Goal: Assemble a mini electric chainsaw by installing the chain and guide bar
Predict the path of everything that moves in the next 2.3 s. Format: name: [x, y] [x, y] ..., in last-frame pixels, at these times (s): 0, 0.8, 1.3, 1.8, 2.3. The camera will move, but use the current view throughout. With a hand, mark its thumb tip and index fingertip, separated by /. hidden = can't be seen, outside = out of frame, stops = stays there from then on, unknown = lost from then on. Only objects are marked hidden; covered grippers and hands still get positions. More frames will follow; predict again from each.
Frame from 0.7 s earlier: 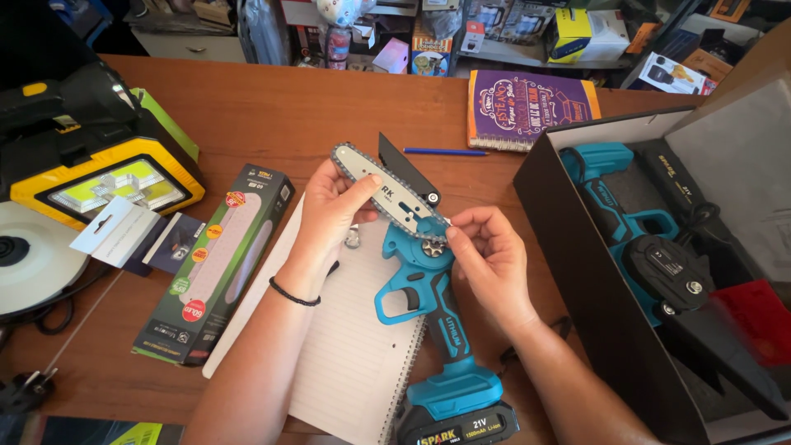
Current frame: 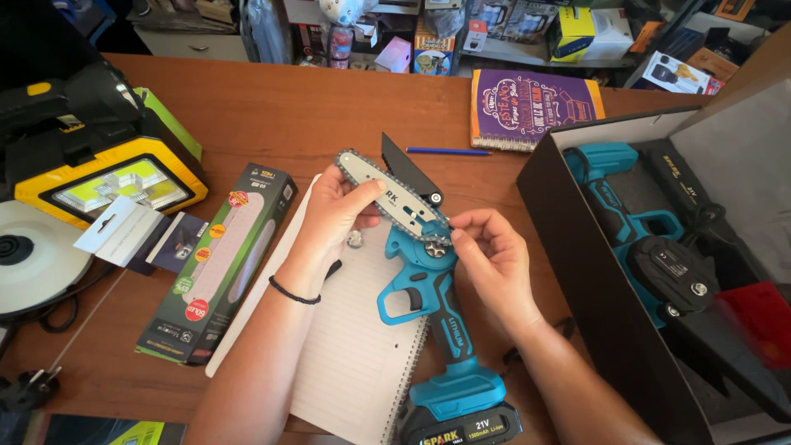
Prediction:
left hand: [388, 183]/[373, 179] [380, 197]/[368, 194] [380, 195]/[367, 194] [370, 204]/[363, 201] [374, 196]/[364, 199]
right hand: [458, 233]/[455, 224] [468, 227]/[469, 216] [468, 230]/[475, 220] stops

